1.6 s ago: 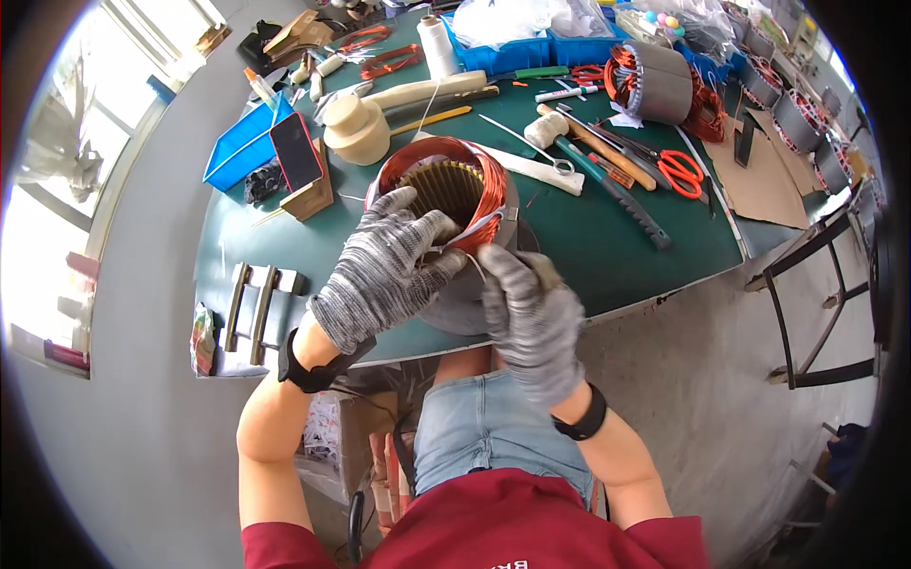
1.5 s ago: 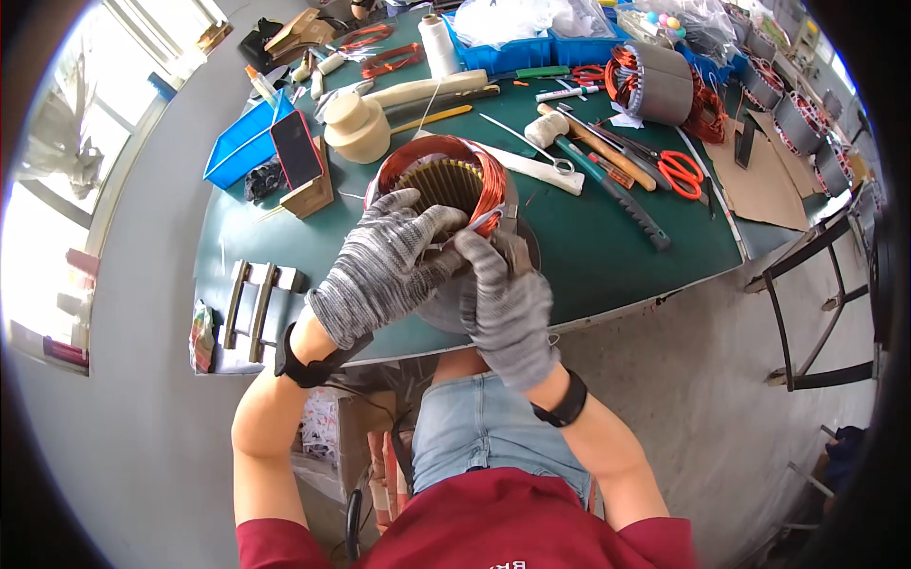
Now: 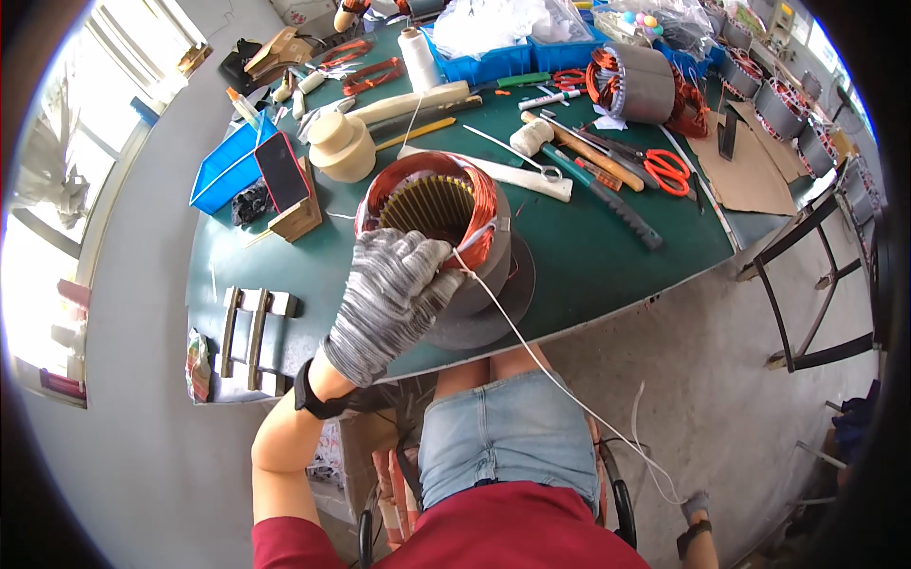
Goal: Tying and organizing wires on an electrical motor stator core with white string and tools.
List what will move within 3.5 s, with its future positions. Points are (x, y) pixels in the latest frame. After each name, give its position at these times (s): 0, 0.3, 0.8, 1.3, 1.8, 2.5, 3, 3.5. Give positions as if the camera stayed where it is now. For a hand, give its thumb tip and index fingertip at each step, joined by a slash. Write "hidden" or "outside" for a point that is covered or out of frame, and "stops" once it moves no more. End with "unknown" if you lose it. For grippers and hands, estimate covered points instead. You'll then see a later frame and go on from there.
stator core with copper windings: (434, 235) (454, 230) (448, 234) (452, 229) stops
white lacing string: (558, 384) (527, 362) (498, 292) (513, 348) (548, 327) (597, 306) (533, 333) (574, 341)
left hand: (450, 281)/(443, 256) (459, 279)/(464, 244) (454, 278)/(456, 237) (460, 277)/(460, 244) (454, 269)/(458, 239) (454, 271)/(461, 221) (460, 259)/(399, 161) (459, 277)/(456, 239)
right hand: (681, 499)/(680, 491) (637, 300)/(624, 266) (508, 266)/(516, 256) (486, 289)/(491, 230) (525, 241)/(518, 192) (489, 286)/(495, 221) (496, 321)/(488, 270) (697, 460)/(697, 450)

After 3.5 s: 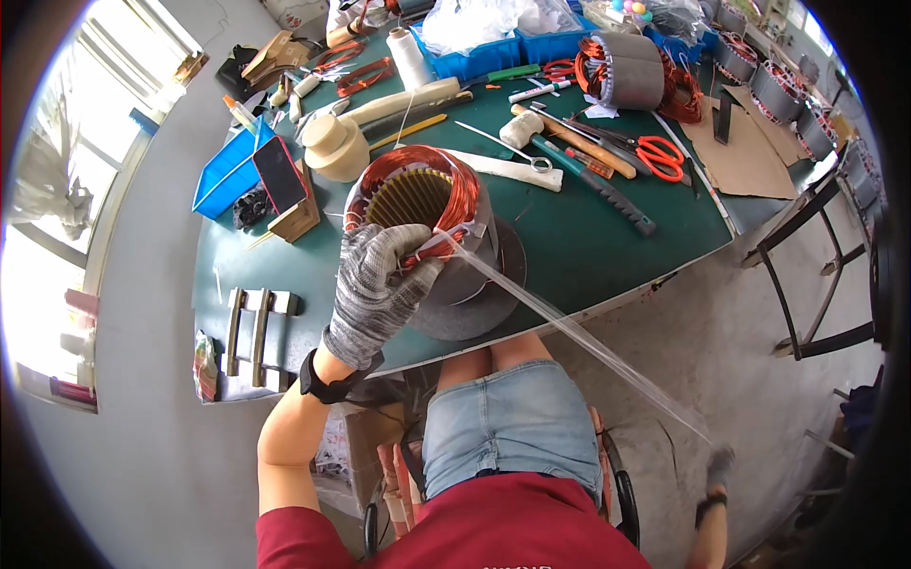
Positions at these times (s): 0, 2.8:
white lacing string: (576, 333) (450, 359)
left hand: (428, 271)/(421, 236) (428, 285)/(425, 270)
right hand: (708, 448)/(707, 438) (445, 270)/(424, 226)

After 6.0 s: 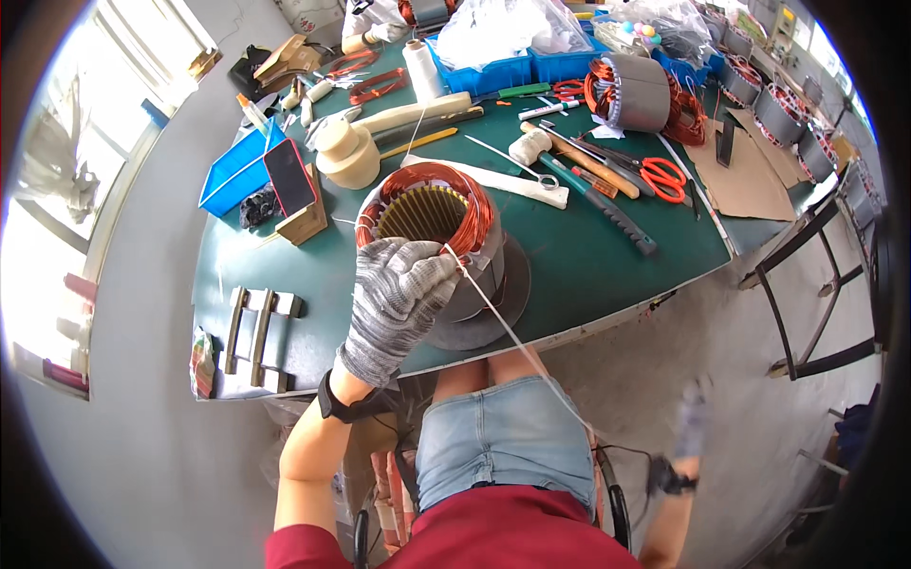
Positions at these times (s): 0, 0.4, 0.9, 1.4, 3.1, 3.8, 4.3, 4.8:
stator core with copper windings: (431, 239) (442, 236) (447, 229) (454, 231) (459, 230) (448, 228) stops
white lacing string: (527, 356) (493, 299) (511, 295) (526, 292) (522, 329) (518, 318) (548, 386) (491, 376)
left hand: (459, 280)/(464, 261) (457, 283)/(460, 263) (450, 285)/(447, 269) (458, 273)/(449, 248) (438, 276)/(443, 234) (458, 270)/(453, 251) (457, 268)/(455, 241) (436, 260)/(441, 241)
right hand: (691, 409)/(696, 392) (518, 327)/(494, 318) (492, 293)/(467, 260) (569, 213)/(565, 187) (622, 346)/(629, 317) (474, 247)/(495, 241) (495, 327)/(478, 278) (493, 291)/(479, 292)

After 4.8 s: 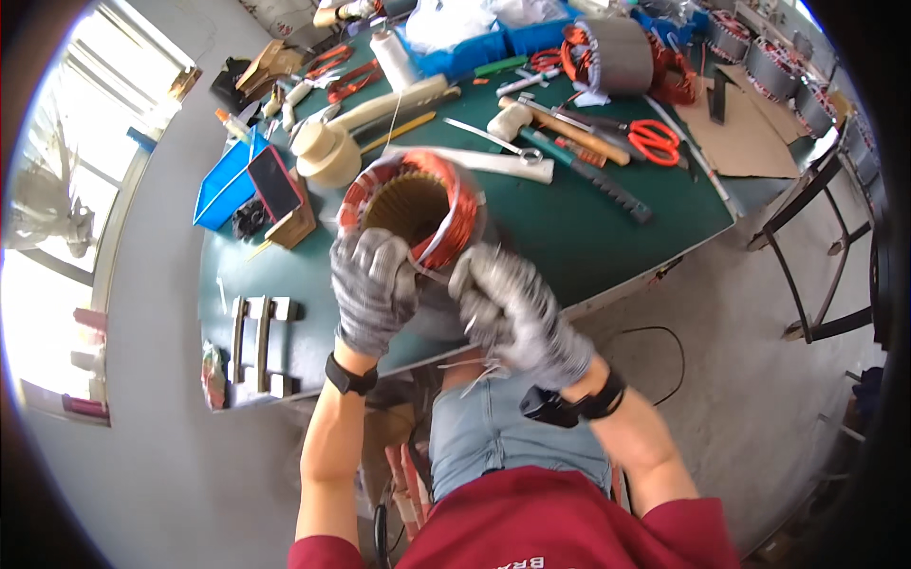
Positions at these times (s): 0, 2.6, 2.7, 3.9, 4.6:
white lacing string: (470, 364) (451, 305) (467, 320) (598, 353) (496, 319)
left hand: (409, 254)/(411, 235) (421, 276)/(425, 252) (429, 273)/(436, 253) (415, 261)/(414, 240) (431, 267)/(436, 261)
right hand: (461, 279)/(448, 282) (463, 259)/(481, 238) (468, 297)/(492, 279) (746, 453)/(743, 442) (437, 232)/(453, 218)

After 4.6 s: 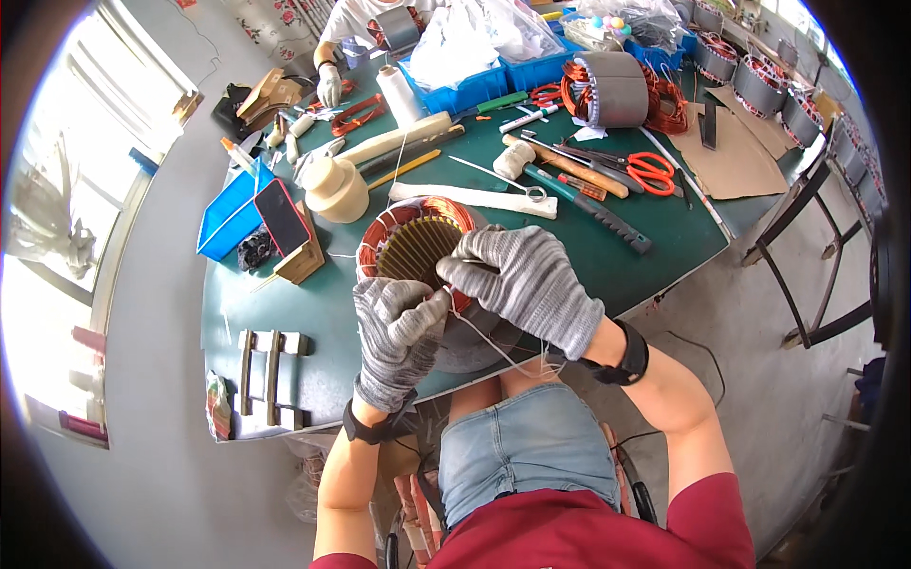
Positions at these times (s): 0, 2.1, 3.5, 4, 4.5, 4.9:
white lacing string: (505, 356) (509, 325) (479, 354) (577, 380) (506, 349) (472, 305)
left hand: (441, 308)/(448, 302) (436, 305)/(430, 284) (437, 290)/(374, 208) (422, 306)/(416, 278) (429, 311)/(436, 295) (446, 305)/(453, 285)
right hand: (448, 275)/(462, 260) (499, 258)/(477, 235) (460, 331)/(442, 294) (742, 477)/(757, 464) (443, 195)/(413, 169) (475, 330)/(490, 302)

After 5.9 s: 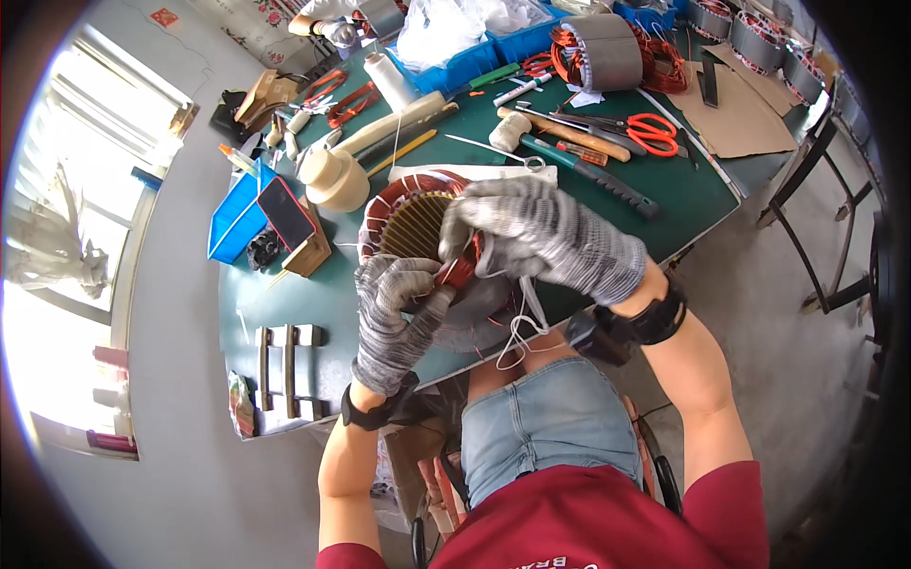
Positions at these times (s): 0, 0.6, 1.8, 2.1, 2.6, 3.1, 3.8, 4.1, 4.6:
white lacing string: (524, 327) (557, 277) (543, 327) (473, 274) (497, 371) (507, 324) (455, 360) (537, 299) (510, 327)
left hand: (440, 288)/(431, 287) (455, 286)/(445, 248) (439, 294)/(441, 269) (451, 291)/(454, 268) (452, 284)/(439, 270) (436, 283)/(431, 272) (439, 283)/(434, 244) (442, 290)/(438, 244) (437, 271)/(376, 202)
right hand: (497, 247)/(470, 214) (476, 289)/(451, 244) (685, 299)/(682, 276) (490, 286)/(504, 275) (437, 285)/(413, 266) (482, 236)/(470, 220) (473, 304)/(450, 244) (444, 306)/(424, 245) (470, 308)/(442, 259)

